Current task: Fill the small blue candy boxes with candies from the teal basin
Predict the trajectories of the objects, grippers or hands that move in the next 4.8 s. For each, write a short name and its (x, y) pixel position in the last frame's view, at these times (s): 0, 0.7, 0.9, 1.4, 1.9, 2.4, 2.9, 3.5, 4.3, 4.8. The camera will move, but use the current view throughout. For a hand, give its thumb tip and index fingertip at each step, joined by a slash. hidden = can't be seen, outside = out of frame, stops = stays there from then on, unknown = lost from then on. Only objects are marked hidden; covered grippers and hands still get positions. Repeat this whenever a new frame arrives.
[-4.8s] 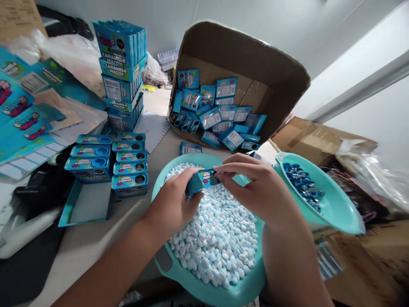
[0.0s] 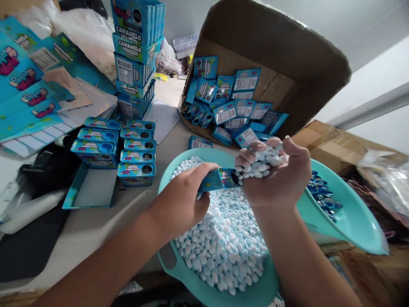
small blue candy box: (219, 180) (218, 180) (217, 179) (218, 180) (216, 179) (207, 166) (198, 165) stops
handful of white and blue candies: (261, 162) (261, 161) (263, 159) (252, 166) (238, 173) hidden hidden hidden hidden hidden
left hand: (217, 188)/(231, 164) (216, 189)/(231, 165) (216, 189)/(230, 165) (216, 188)/(230, 165) (215, 188)/(228, 166) (209, 174)/(218, 154) (205, 172)/(211, 152) (206, 170)/(205, 151) (204, 174)/(209, 154) (203, 174)/(208, 153)
right hand: (293, 136)/(285, 146) (300, 134)/(284, 143) (302, 134)/(285, 136) (306, 129)/(284, 151) (302, 123)/(280, 151) (251, 138)/(239, 146) (233, 150)/(229, 146) (244, 147)/(234, 152) (259, 144)/(238, 165) (253, 145)/(230, 161)

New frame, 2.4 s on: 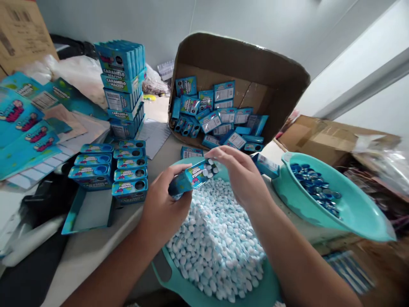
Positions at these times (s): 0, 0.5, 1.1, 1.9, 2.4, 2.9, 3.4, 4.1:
small blue candy box: (193, 177) (185, 176) (183, 173) (185, 177) (183, 175) (187, 175) (184, 172) (107, 215)
left hand: (197, 183)/(202, 164) (193, 182)/(196, 163) (194, 180)/(191, 163) (192, 184)/(195, 165) (191, 184)/(194, 164) (190, 186)/(196, 164) (193, 183)/(193, 164) (124, 212)/(105, 187)
right hand: (226, 147)/(218, 154) (212, 159)/(211, 155) (218, 156)/(214, 161) (226, 153)/(220, 171) (223, 154)/(213, 169) (224, 153)/(213, 169) (236, 144)/(221, 159) (304, 118)/(262, 138)

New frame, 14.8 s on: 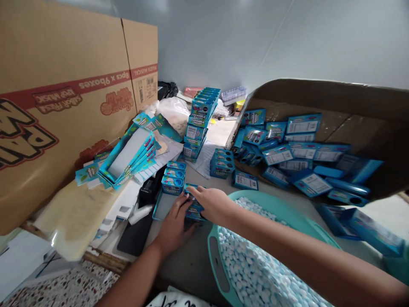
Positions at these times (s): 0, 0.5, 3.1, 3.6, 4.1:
small blue candy box: (195, 213) (203, 198) hidden hidden (231, 183)
pair of blue candy boxes: (193, 195) (201, 180) hidden hidden (229, 173)
small blue candy box: (245, 181) (245, 181) hidden hidden (266, 247)
left hand: (204, 217)/(204, 198) (203, 213)/(195, 192) (192, 163)/(185, 155) (190, 166)/(183, 157) (278, 255)/(258, 210)
right hand: (216, 206)/(200, 187) (227, 189)/(211, 172) unknown

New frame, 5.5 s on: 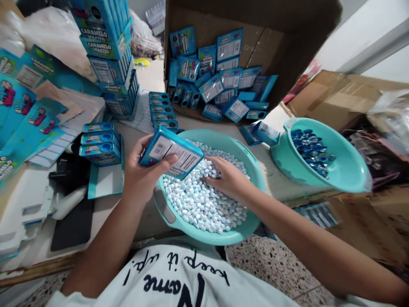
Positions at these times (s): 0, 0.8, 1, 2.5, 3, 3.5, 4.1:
small blue candy box: (173, 153) (193, 139) (193, 148) (194, 147) (204, 161) (203, 165) (205, 166)
handful of white and blue candies: hidden hidden hidden (212, 166) (248, 138) (241, 145) (240, 144)
left hand: (189, 153)/(169, 134) (211, 149)/(194, 136) (214, 161)/(199, 138) (207, 156)/(202, 141) (209, 166)/(214, 152) (210, 168)/(216, 153) (209, 170)/(216, 155)
right hand: (215, 175)/(213, 156) (221, 180)/(205, 173) (220, 158)/(214, 150) (228, 144)/(216, 152) (273, 116)/(267, 116) (268, 118)/(263, 123) (277, 118)/(265, 125)

